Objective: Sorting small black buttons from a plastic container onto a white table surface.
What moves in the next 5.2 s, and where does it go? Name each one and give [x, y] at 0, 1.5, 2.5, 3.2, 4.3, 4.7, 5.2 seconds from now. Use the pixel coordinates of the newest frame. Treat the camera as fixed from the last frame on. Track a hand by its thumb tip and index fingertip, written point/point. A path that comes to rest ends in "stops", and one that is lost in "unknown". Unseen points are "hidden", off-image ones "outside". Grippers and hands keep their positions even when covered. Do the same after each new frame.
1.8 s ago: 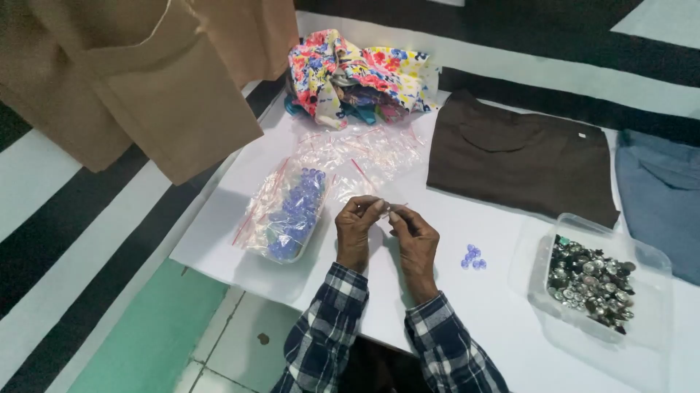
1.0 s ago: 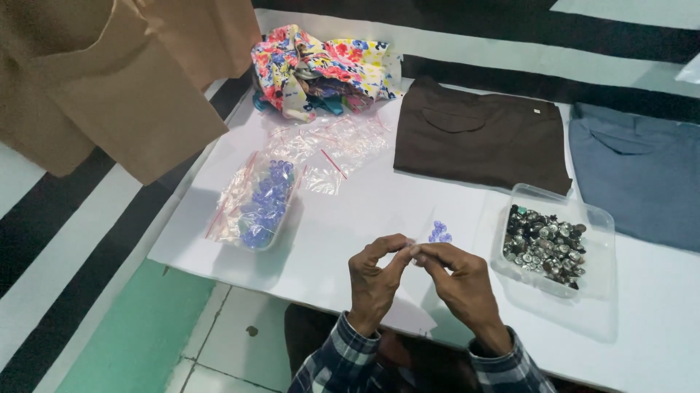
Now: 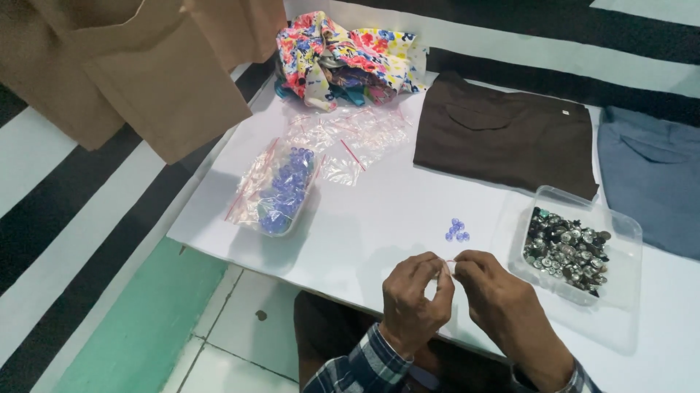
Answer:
small clear zip bag: [450, 267] [513, 357] [469, 335] [467, 305] [427, 242] [432, 238] [436, 239]
left hand: [445, 269]/[444, 262] [469, 324]/[474, 335] [463, 345]/[451, 343] [460, 299]/[453, 302] [409, 246]/[419, 240] [417, 243]/[421, 236] [422, 237]/[425, 229]
right hand: [471, 282]/[459, 272] [518, 328]/[501, 330] [500, 346]/[482, 338] [483, 312]/[483, 311] [469, 236]/[457, 224] [471, 237]/[464, 228] [454, 236]/[450, 219]

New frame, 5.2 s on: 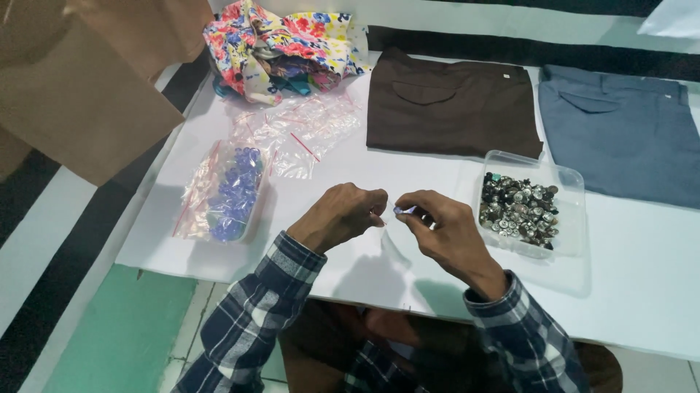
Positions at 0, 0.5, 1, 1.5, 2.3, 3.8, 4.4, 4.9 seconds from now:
small clear zip bag: [389, 223] [376, 218] [380, 219] [379, 217] [384, 219] [361, 216] [369, 216] [371, 218]
pair of small blue buttons: [406, 214] [406, 214] [406, 214] [406, 214] [406, 214] [406, 214] [392, 222] [396, 217]
left hand: [375, 223]/[378, 215] [363, 218]/[365, 209] [367, 220]/[370, 210] [366, 220]/[368, 212] [373, 217]/[375, 206] [347, 217]/[348, 208] [355, 218]/[355, 211] [357, 219]/[359, 210]
right hand: [402, 218]/[396, 202] [422, 217]/[410, 195] [422, 216]/[420, 204] [422, 211]/[419, 203] [390, 203]/[379, 187] [397, 253]/[414, 227] [395, 220]/[395, 211] [404, 215]/[402, 202]

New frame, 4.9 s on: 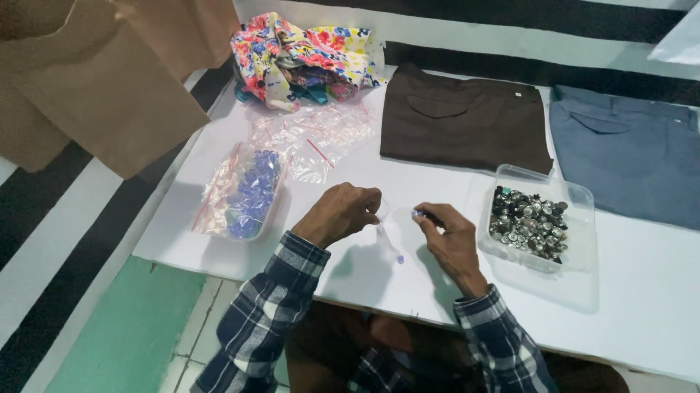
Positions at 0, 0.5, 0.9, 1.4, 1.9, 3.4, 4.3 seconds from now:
small clear zip bag: [386, 221] [392, 227] [384, 222] [394, 227] [404, 226] [249, 178] [245, 177]
pair of small blue buttons: [418, 214] [386, 219] hidden hidden hidden hidden hidden
small blue button: [400, 260] [400, 260] [397, 259] [392, 218] hidden hidden hidden
left hand: [373, 220]/[375, 212] [381, 222]/[383, 214] [372, 219]/[372, 213] [384, 222]/[384, 214] [397, 228]/[388, 171] [224, 170]/[216, 165] [238, 158]/[237, 149]
right hand: [418, 220]/[417, 207] [400, 212]/[393, 194] [402, 264]/[400, 255] [405, 213]/[404, 198] [411, 223]/[412, 212] [277, 181]/[281, 172] [246, 179]/[239, 160]

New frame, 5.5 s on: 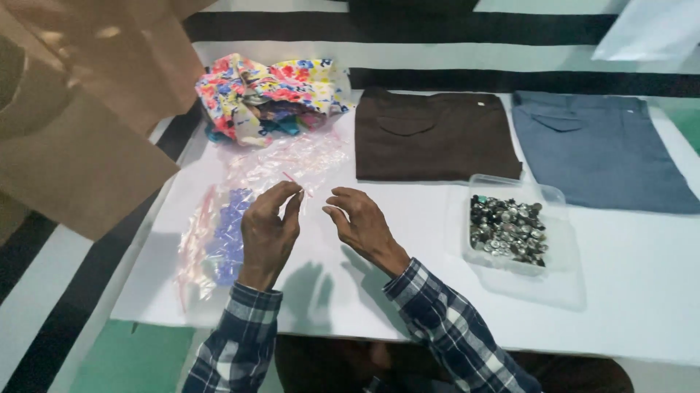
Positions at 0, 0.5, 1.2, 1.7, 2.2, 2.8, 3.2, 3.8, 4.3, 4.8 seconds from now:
small black button: hidden hidden hidden hidden hidden [500, 188] [503, 192] [509, 202] stops
left hand: [301, 196]/[303, 190] [444, 228]/[449, 217] [485, 216]/[498, 210] [497, 211]/[503, 206] [498, 201]/[502, 194] [500, 186]/[512, 176] [503, 193]/[514, 185] [511, 205]/[519, 196] [508, 204]/[514, 199] [505, 204]/[513, 198]
right hand: [325, 208]/[328, 203] [485, 200]/[480, 190] [515, 217]/[508, 201] [525, 203]/[514, 190] [512, 229]/[504, 221] [527, 198]/[519, 189] [532, 195]/[519, 192] [534, 224]/[516, 220] [528, 225]/[516, 222] [530, 228]/[521, 227]

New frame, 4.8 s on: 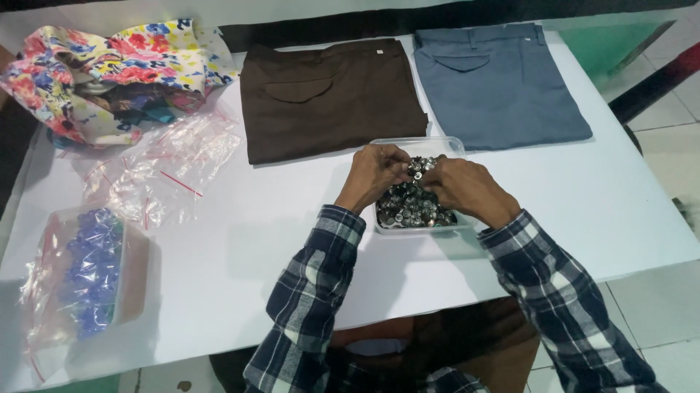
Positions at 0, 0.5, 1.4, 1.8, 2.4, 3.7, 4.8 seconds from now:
small black button: [406, 167] [405, 167] [401, 166] [398, 165] [406, 169] [301, 198] [300, 196]
small black button: hidden hidden hidden [410, 165] [412, 165] [305, 194] [309, 194]
left hand: [406, 168]/[414, 160] [406, 168]/[413, 160] [396, 159]/[403, 152] [395, 165]/[405, 155] [405, 173]/[412, 161] [299, 200]/[300, 193] [293, 200]/[303, 194]
right hand: [433, 190]/[426, 190] [425, 180]/[416, 174] [417, 179]/[411, 177] [416, 170]/[412, 166] [419, 166]/[414, 163] [309, 195]/[304, 190] [313, 201]/[312, 190]

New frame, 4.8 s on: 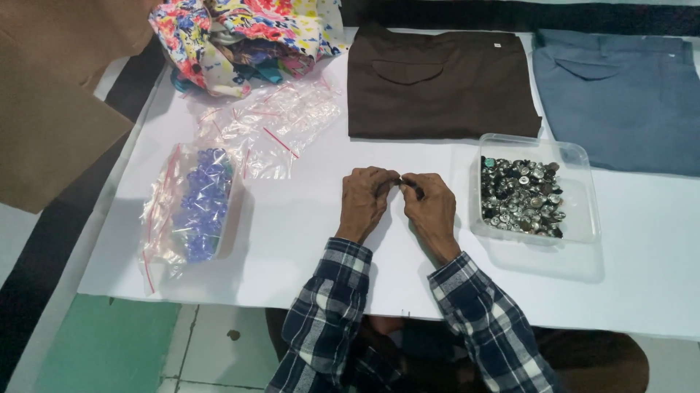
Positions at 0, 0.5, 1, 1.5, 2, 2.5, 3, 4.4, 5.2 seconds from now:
small black button: hidden hidden hidden hidden hidden hidden hidden [518, 143] [400, 196]
small black button: hidden hidden hidden hidden hidden hidden hidden [535, 151] [408, 198]
left hand: [388, 182]/[400, 178] [389, 185]/[397, 176] [390, 190]/[398, 178] [407, 184]/[408, 172] [476, 190]/[495, 172] [476, 176]/[497, 168] [499, 181]/[501, 183] [521, 149]/[520, 130] [393, 195]/[400, 190]
right hand: [404, 187]/[404, 177] [407, 188]/[405, 173] [407, 188]/[404, 175] [439, 208]/[441, 193] [504, 188]/[490, 185] [517, 187]/[509, 178] [533, 194]/[534, 184] [537, 154]/[536, 142] [413, 199]/[410, 194]

